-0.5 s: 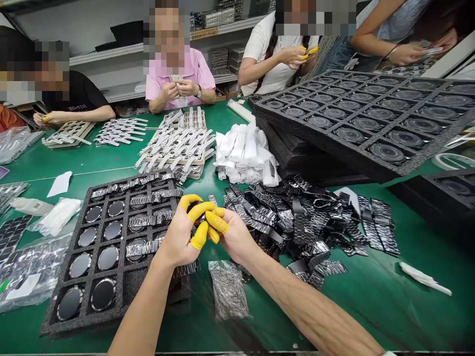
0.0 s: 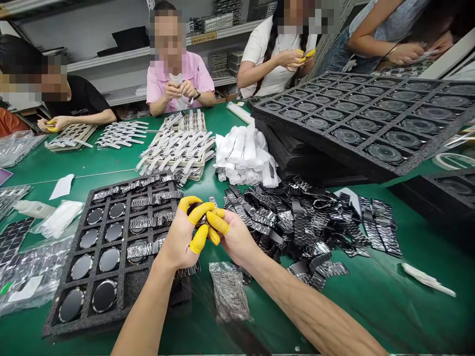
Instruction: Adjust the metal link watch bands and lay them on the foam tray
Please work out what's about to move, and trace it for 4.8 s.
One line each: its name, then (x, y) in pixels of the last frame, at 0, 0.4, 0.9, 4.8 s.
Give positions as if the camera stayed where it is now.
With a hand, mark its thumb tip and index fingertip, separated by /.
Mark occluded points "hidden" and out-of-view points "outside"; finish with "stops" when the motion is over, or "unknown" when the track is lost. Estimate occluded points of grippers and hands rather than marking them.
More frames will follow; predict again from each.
black watch with metal link band: (202, 219) (202, 219) (190, 226) (137, 289)
left hand: (206, 226)/(213, 206) (207, 227)/(214, 207) (199, 231)/(197, 214) (205, 205)/(210, 210)
right hand: (207, 213)/(208, 227) (206, 214)/(207, 227) (193, 239)/(190, 216) (229, 267)/(234, 275)

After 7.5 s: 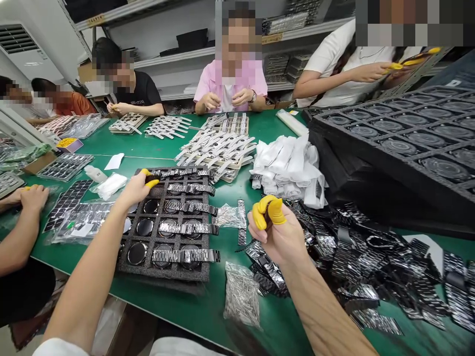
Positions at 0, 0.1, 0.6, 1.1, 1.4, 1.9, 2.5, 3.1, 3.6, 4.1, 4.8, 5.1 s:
round black watch case: (155, 189) (161, 175) (229, 204) (226, 204) (226, 203) (229, 203) (232, 205) (223, 199) (228, 213) (203, 199) (217, 208) (220, 207)
black metal link band: (266, 218) (261, 217) (235, 221) (231, 222) (231, 222) (233, 220) (233, 223) (238, 240) (249, 215) (217, 214) (240, 205) (239, 206)
left hand: (158, 181)/(156, 180) (167, 175)/(164, 174) (228, 213)/(238, 204) (217, 213)/(241, 205) (216, 213)/(238, 204) (217, 212)/(239, 203) (231, 218)/(244, 210) (227, 205)/(224, 198) (246, 227)/(240, 212) (228, 195)/(222, 188) (238, 219)/(241, 205) (239, 221)/(242, 204)
right hand: (272, 198)/(263, 214) (264, 199)/(255, 216) (233, 213)/(229, 222) (223, 217)/(228, 232) (226, 214)/(227, 226) (228, 212)/(228, 226) (233, 209)/(230, 222) (238, 207)/(228, 210) (249, 201)/(248, 203) (252, 283)/(253, 290) (261, 222)/(261, 220) (250, 212)/(245, 208)

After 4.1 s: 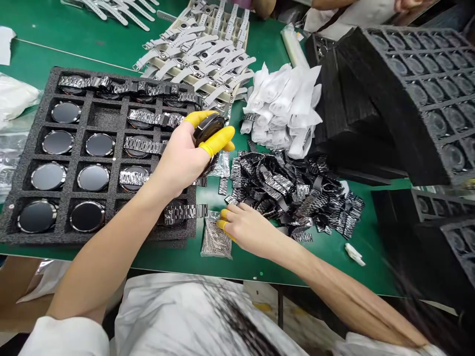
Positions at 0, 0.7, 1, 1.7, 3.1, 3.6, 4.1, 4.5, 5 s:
round black watch case: (209, 129) (227, 156) (226, 159) (228, 162) (229, 160) (230, 159) (236, 153) (238, 158) (218, 153)
black metal link band: (210, 160) (246, 147) (250, 148) (245, 162) (234, 173) (236, 172) (240, 171) (243, 174) (238, 153)
left hand: (237, 130)/(222, 119) (241, 168)/(245, 148) (242, 170)/(244, 146) (252, 184)/(248, 169) (204, 164)/(244, 150) (203, 165)/(245, 149) (230, 168)/(256, 148) (243, 169)/(254, 155) (226, 141)/(224, 113)
right hand: (227, 226)/(227, 231) (272, 171)/(276, 168) (266, 157)/(269, 151) (257, 159)/(244, 154) (237, 170)/(226, 183) (239, 168)/(228, 182) (255, 155)/(235, 173) (255, 158)/(236, 178) (236, 157)/(233, 149)

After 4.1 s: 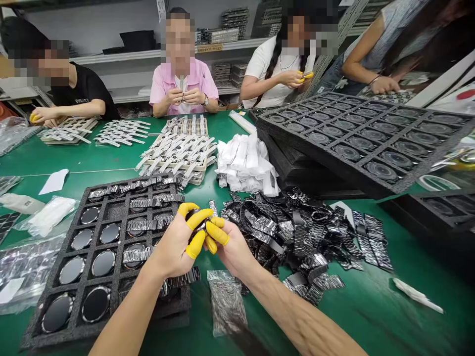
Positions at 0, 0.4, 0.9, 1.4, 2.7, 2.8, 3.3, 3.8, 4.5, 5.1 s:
round black watch case: (198, 223) (199, 228) (192, 223) (148, 211) hidden hidden (116, 210) stops
black metal link band: (206, 235) (207, 238) (206, 220) (164, 209) hidden hidden (120, 207) stops
black metal link band: hidden hidden hidden hidden hidden (239, 213) (236, 196) (204, 208) (204, 217) (205, 218)
left hand: (202, 233)/(215, 214) (206, 234)/(215, 220) (193, 214)/(190, 195) (159, 209)/(161, 203) (131, 218)/(134, 199) (142, 212)/(142, 191) (232, 219)/(229, 199) (213, 198)/(220, 202) (208, 196)/(217, 205) (210, 198)/(218, 207)
right hand: (207, 224)/(206, 236) (207, 227)/(207, 241) (208, 221)/(206, 214) (227, 211)/(225, 196) (239, 210)/(235, 211) (239, 209)/(235, 213) (246, 201)/(237, 196) (224, 270)/(220, 272) (228, 288)/(231, 291) (227, 287)/(234, 291)

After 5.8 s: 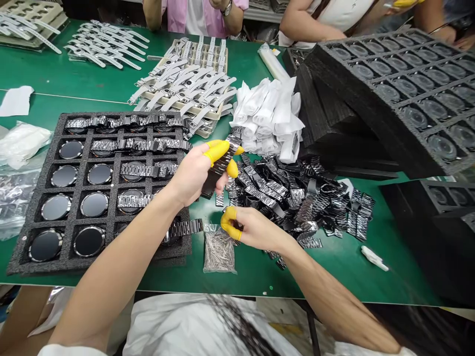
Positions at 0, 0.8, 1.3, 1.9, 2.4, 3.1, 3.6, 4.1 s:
round black watch case: (71, 149) (71, 149) (71, 149) (71, 149) (61, 153) (200, 136) (222, 164) (223, 164)
black metal link band: (220, 163) (228, 166) (225, 171) (231, 187) (300, 167) (250, 181) (235, 176) (229, 179)
left hand: (234, 142)/(240, 153) (246, 149)/(236, 161) (239, 157)/(230, 176) (250, 173)/(249, 183) (72, 159)/(71, 156) (209, 136)/(198, 130) (202, 172)/(236, 154) (226, 174)/(247, 158)
right hand: (227, 224)/(227, 229) (252, 163)/(253, 162) (239, 166)/(242, 151) (259, 182)/(251, 177) (327, 144)/(293, 157) (254, 163)/(232, 175) (228, 170)/(222, 188) (239, 162)/(228, 182)

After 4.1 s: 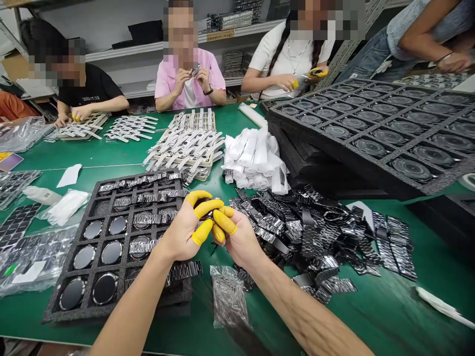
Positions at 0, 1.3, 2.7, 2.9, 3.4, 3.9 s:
round black watch case: (205, 213) (182, 200) (205, 215) (204, 215) (202, 220) (202, 211)
black metal link band: (212, 223) (193, 211) (216, 205) (216, 205) (217, 214) (210, 219)
left hand: (210, 220)/(224, 205) (200, 195)/(194, 193) (205, 218)/(212, 197) (206, 217)/(212, 197) (219, 229)/(222, 211) (199, 214)/(213, 198)
right hand: (214, 211)/(214, 225) (216, 233)/(213, 229) (222, 210)/(227, 201) (224, 207)/(227, 199) (221, 219)/(228, 209) (219, 213)/(213, 222)

